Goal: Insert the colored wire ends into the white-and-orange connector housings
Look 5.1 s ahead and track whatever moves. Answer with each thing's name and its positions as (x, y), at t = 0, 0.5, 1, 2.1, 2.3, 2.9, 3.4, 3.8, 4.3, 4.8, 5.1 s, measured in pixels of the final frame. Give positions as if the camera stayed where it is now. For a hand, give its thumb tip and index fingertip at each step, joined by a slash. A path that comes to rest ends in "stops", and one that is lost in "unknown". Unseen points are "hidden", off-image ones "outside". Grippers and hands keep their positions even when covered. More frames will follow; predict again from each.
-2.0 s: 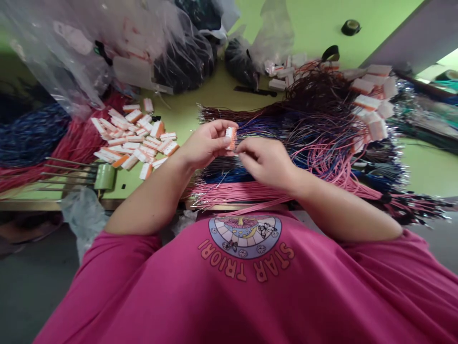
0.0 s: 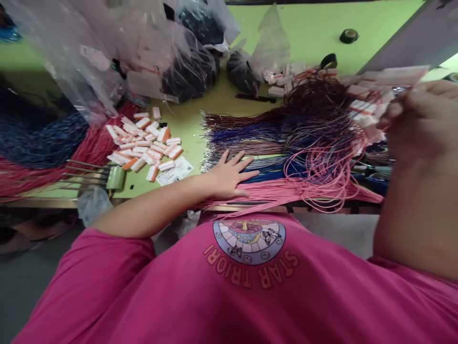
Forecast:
white-and-orange connector housing: (399, 93) (367, 143) hidden (364, 138) stops
white-and-orange connector housing: hidden hidden hidden hidden (174, 127) (228, 130) (229, 134) (230, 135) (233, 136) (214, 120) (214, 120)
white-and-orange connector housing: hidden hidden hidden hidden hidden (219, 127) (219, 131) (220, 133) (223, 135) (204, 119) (204, 120)
pink wire: (342, 164) (324, 155) hidden hidden hidden hidden hidden hidden hidden hidden hidden
brown wire: hidden hidden hidden (258, 95) (264, 93) (242, 125) (240, 130) (241, 131) (239, 132) (239, 109) (239, 108)
left hand: (249, 196)/(258, 175) (207, 151)/(209, 137) (185, 150)/(182, 144) (182, 141)/(177, 135) (178, 109)/(177, 120) (235, 134)/(227, 123) (235, 136)/(229, 127) (237, 140)/(231, 130) (240, 141)/(235, 133) (221, 119)/(213, 114) (221, 119)/(214, 114)
right hand: (392, 93)/(388, 103) (367, 135)/(365, 147) (343, 58)/(331, 53) (256, 98)/(253, 100) (259, 93)/(259, 97) (243, 124)/(237, 130) (242, 130)/(243, 138) (244, 128)/(244, 136) (239, 132)/(240, 140) (255, 120)/(251, 126) (254, 126)/(250, 129)

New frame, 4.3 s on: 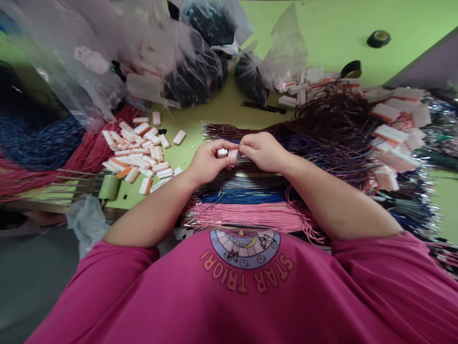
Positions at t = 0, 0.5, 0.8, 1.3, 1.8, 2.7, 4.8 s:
white-and-orange connector housing: (233, 154) (212, 134) (213, 135) (214, 136) (229, 154) (228, 153) (226, 146)
white-and-orange connector housing: (222, 152) (202, 133) (202, 134) (204, 135) (218, 149) (217, 148) hidden
brown wire: (240, 149) (241, 124) (241, 123) (244, 125) hidden hidden hidden
left hand: (239, 161)/(235, 150) (220, 134)/(212, 127) (221, 135)/(213, 127) (221, 140)/(215, 128) (234, 158)/(231, 143) (234, 155)/(230, 144) (232, 151)/(232, 143)
right hand: (239, 148)/(241, 157) (259, 136)/(254, 140) (258, 141)/(253, 142) (279, 140)/(275, 144) (240, 155)/(236, 160) (241, 150)/(244, 158) (240, 148)/(243, 155)

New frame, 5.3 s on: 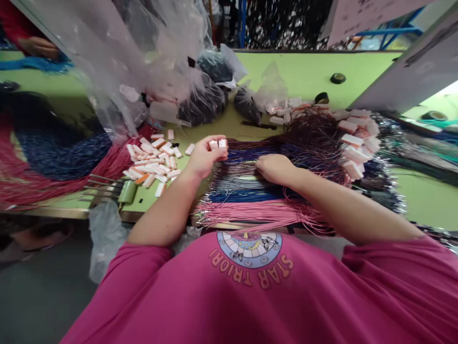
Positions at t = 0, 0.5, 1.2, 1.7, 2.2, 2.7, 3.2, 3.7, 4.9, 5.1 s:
white-and-orange connector housing: (223, 145) (224, 146) (232, 153) (236, 159) (237, 161) (238, 164) (239, 164) (229, 155) (236, 162) (235, 162)
white-and-orange connector housing: (213, 144) (215, 145) (226, 152) (227, 156) (228, 158) (230, 161) (231, 160) (219, 152) (226, 157) (226, 158)
left hand: (227, 150)/(225, 139) (228, 152)/(226, 142) (236, 156)/(235, 148) (240, 162)/(239, 152) (243, 165)/(239, 155) (244, 170)/(240, 160) (244, 170)/(242, 160) (233, 158)/(230, 147) (240, 167)/(237, 154) (240, 168)/(237, 156)
right hand: (259, 170)/(259, 172) (262, 169)/(259, 170) (249, 174)/(246, 171) (249, 164)/(245, 165) (249, 165)/(248, 170) (244, 166)/(242, 170) (245, 166)/(243, 170) (255, 186)/(255, 190) (249, 165)/(244, 167) (249, 166)/(248, 170)

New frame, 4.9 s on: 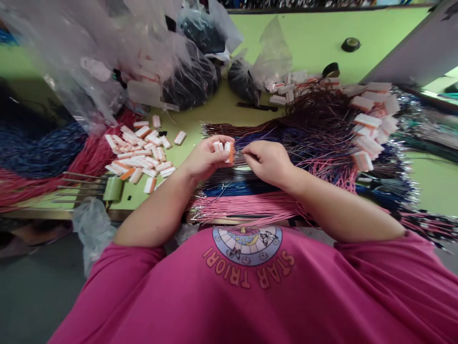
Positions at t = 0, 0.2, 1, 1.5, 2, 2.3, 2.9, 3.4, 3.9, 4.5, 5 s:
white-and-orange connector housing: (230, 151) (229, 151) (224, 140) (224, 144) (226, 147) (228, 149) (231, 154) (231, 154) (233, 155) (228, 147) (227, 145)
pink wire: hidden hidden hidden hidden hidden hidden hidden hidden hidden (270, 200) (241, 208)
left hand: (234, 157)/(231, 142) (235, 158)/(231, 144) (234, 147)/(230, 138) (230, 148)/(225, 136) (231, 151)/(228, 139) (232, 155)/(230, 141) (236, 159)/(233, 144) (238, 160)/(234, 147) (236, 160)/(234, 148) (230, 151)/(229, 140) (235, 150)/(232, 141)
right hand: (246, 154)/(240, 157) (246, 155)/(244, 159) (265, 174)/(259, 180) (258, 188)/(260, 193) (278, 185)/(281, 194) (259, 221)/(252, 223) (246, 158)/(239, 164) (247, 160)/(246, 165) (247, 162)/(246, 165) (260, 204)/(259, 208) unknown

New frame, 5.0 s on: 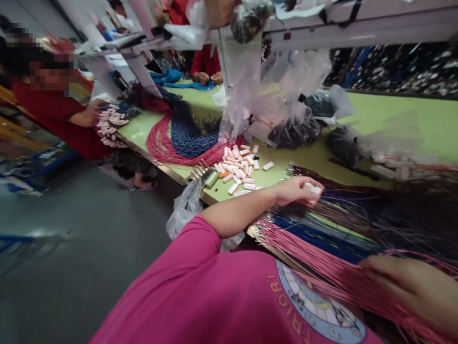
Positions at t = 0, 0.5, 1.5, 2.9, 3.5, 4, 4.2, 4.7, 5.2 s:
white-and-orange connector housing: (316, 191) (318, 193) (325, 201) (332, 205) outside hidden hidden hidden outside
white-and-orange connector housing: (308, 187) (311, 189) (313, 193) (315, 194) (309, 195) (308, 193) (310, 191) (316, 204) (315, 204)
pink wire: (312, 255) (277, 239) (337, 264) (347, 272) outside outside outside hidden hidden
left hand: (324, 199)/(322, 190) (323, 203)/(324, 191) (329, 207)/(325, 193) (331, 209)/(328, 196) (322, 207)/(323, 197) (324, 203)/(313, 198) (323, 202)/(313, 194) (325, 210)/(323, 203) (327, 212)/(321, 201)

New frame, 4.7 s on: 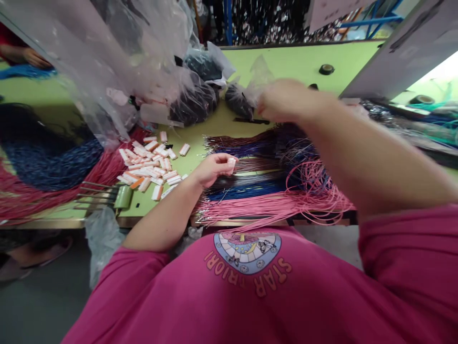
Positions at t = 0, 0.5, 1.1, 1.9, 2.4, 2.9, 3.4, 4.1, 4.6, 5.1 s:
white-and-orange connector housing: (231, 164) (231, 165) (229, 157) (230, 159) (230, 159) (215, 144) (215, 145) (216, 146) (220, 148) (229, 157)
left hand: (237, 166)/(236, 160) (238, 167)/(235, 159) (234, 156)/(230, 150) (238, 163)/(231, 156) (239, 162)/(231, 156) (221, 147)/(215, 139) (220, 148)/(215, 139) (222, 149)/(215, 141) (228, 152)/(221, 144) (235, 159)/(229, 150)
right hand: (267, 114)/(272, 119) (239, 136)/(236, 136) (239, 153)/(234, 157) (237, 155)/(237, 161) (235, 156)/(233, 160) (255, 147)/(250, 150) (250, 150)/(247, 151) (256, 145)/(256, 150) (253, 167)/(245, 175) (240, 152)/(239, 158)

